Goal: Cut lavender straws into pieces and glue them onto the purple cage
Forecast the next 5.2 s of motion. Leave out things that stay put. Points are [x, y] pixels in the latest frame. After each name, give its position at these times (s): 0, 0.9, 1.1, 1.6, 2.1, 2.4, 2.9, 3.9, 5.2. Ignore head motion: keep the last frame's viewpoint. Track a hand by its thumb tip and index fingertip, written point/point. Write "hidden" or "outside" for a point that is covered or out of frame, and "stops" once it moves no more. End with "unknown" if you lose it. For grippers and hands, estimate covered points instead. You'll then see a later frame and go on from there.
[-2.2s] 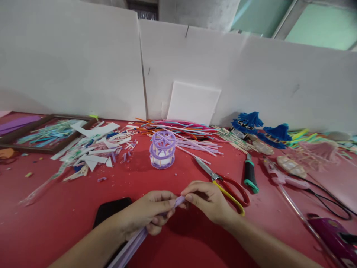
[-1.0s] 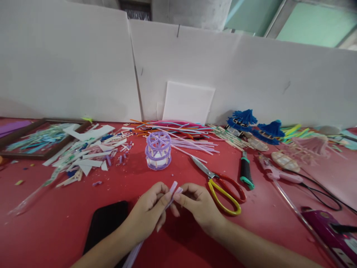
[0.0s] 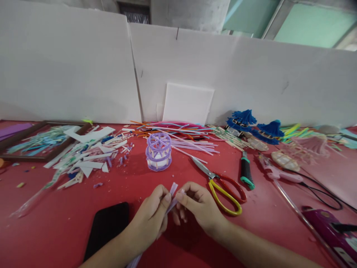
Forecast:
bundle of lavender straws: [138, 257] [139, 253] [139, 256] [139, 257] [138, 254] [141, 248] [141, 244] [153, 233] [162, 233]
single lavender straw: hidden hidden hidden hidden hidden [199, 169] [218, 148] stops
left hand: [174, 192]/[170, 207] [172, 190]/[167, 204] [176, 194]/[170, 207] [174, 190]/[170, 205] [180, 201]/[176, 216] [176, 193]/[179, 203] [174, 190]/[174, 184] [179, 198]/[176, 214] [181, 204]/[178, 222]
right hand: [176, 194]/[181, 199] [175, 200]/[183, 198] [175, 196]/[177, 195] [176, 192]/[179, 198] [187, 206]/[178, 208] [229, 154]/[227, 155] [236, 156]/[234, 157] [178, 205]/[172, 205] [178, 203]/[175, 206]

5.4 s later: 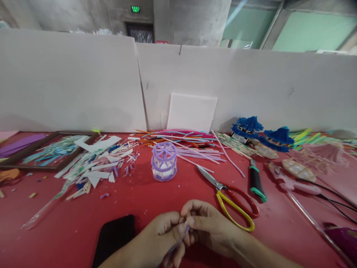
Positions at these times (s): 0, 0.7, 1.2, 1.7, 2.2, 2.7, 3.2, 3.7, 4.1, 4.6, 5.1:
bundle of lavender straws: [172, 249] hidden hidden [181, 212] outside [144, 256] [107, 250] [158, 241] [158, 234] [161, 233] [158, 235]
purple cage: [165, 162] [165, 162] [165, 162] [165, 162] [165, 162] [162, 163] [168, 161] [178, 175] stops
left hand: [190, 219]/[189, 239] [186, 216]/[179, 230] [182, 215]/[182, 221] [186, 213]/[183, 211] outside [181, 205]/[177, 205] [139, 170]/[136, 170] [178, 192]/[172, 195] [175, 190]/[169, 193] stops
right hand: [187, 223]/[183, 217] [188, 217]/[183, 222] [189, 210]/[187, 220] [185, 197]/[184, 181] [146, 202]/[148, 184] [171, 168]/[170, 165] [172, 165]/[170, 168] [189, 183]/[186, 190] [184, 185]/[182, 186] [186, 182]/[184, 187] [201, 190]/[198, 192]

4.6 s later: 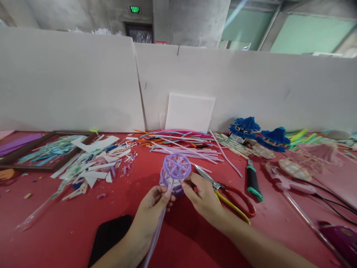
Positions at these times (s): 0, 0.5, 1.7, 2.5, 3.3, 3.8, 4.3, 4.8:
bundle of lavender straws: [157, 233] [155, 235] [153, 235] [153, 233] [152, 233] [152, 235] [159, 227] [167, 232]
scissors with red and yellow handles: [220, 188] [220, 188] [221, 219] [206, 212] [202, 206] [202, 206] [205, 212] [221, 239]
left hand: [174, 191]/[167, 193] [172, 189]/[166, 194] [170, 186]/[164, 193] [170, 185]/[164, 191] [170, 185]/[163, 190] [169, 186]/[163, 192] [155, 179]/[161, 193] [171, 181]/[169, 179]
right hand: [183, 182]/[181, 187] [199, 190]/[195, 192] [224, 236]/[229, 234] [204, 222]/[215, 227] [198, 219]/[213, 218] [198, 223]/[213, 217] [207, 229]/[215, 227] [214, 262]/[226, 253]

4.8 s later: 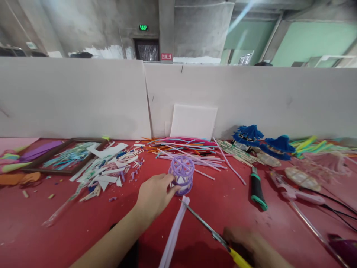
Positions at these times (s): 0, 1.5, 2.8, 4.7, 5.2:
bundle of lavender straws: [173, 234] [168, 248] [160, 255] [151, 244] [156, 245]
scissors with red and yellow handles: [223, 243] [203, 231] [211, 230] [209, 233] [209, 233]
left hand: [177, 186]/[175, 185] [183, 208]/[177, 221] [177, 204]/[174, 213] [155, 193]/[154, 202] [160, 194]/[159, 201]
right hand: [218, 264]/[230, 258] [202, 244]/[221, 264] [224, 254]/[219, 239] [138, 176]/[138, 170] [176, 205]/[170, 209]

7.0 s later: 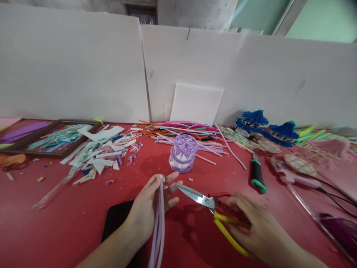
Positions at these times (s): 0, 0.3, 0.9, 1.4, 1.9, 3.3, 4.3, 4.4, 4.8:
scissors with red and yellow handles: [213, 205] [216, 204] [235, 202] [238, 201] [246, 204] stops
left hand: [163, 178]/[162, 180] [162, 178]/[162, 180] [160, 179]/[162, 177] [164, 180]/[165, 181] [164, 179]/[166, 182] [163, 181]/[163, 184] [163, 183]/[166, 187] stops
right hand: [229, 217]/[226, 212] [232, 216]/[228, 210] [247, 217]/[247, 208] [237, 208]/[232, 211] [182, 188]/[177, 185] [205, 163]/[205, 175] [123, 147]/[112, 140] [123, 147]/[118, 145] [196, 173]/[192, 173]

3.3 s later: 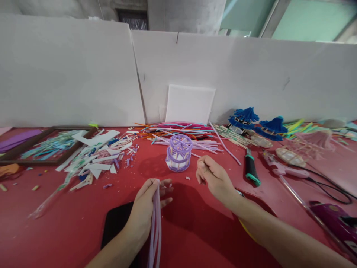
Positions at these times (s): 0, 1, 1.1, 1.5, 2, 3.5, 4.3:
bundle of lavender straws: [156, 227] [158, 222] [156, 223] [157, 221] [157, 228] hidden [164, 230]
left hand: [161, 182]/[161, 184] [161, 184]/[164, 187] [162, 183]/[162, 187] [160, 182]/[164, 188] [168, 182]/[163, 195] [180, 199]/[180, 203] [177, 191]/[173, 196]
right hand: [200, 162]/[201, 173] [120, 151]/[108, 145] [119, 151]/[115, 150] [193, 172]/[189, 173] [191, 177]/[188, 182] [183, 193]/[183, 199] [183, 190]/[177, 194]

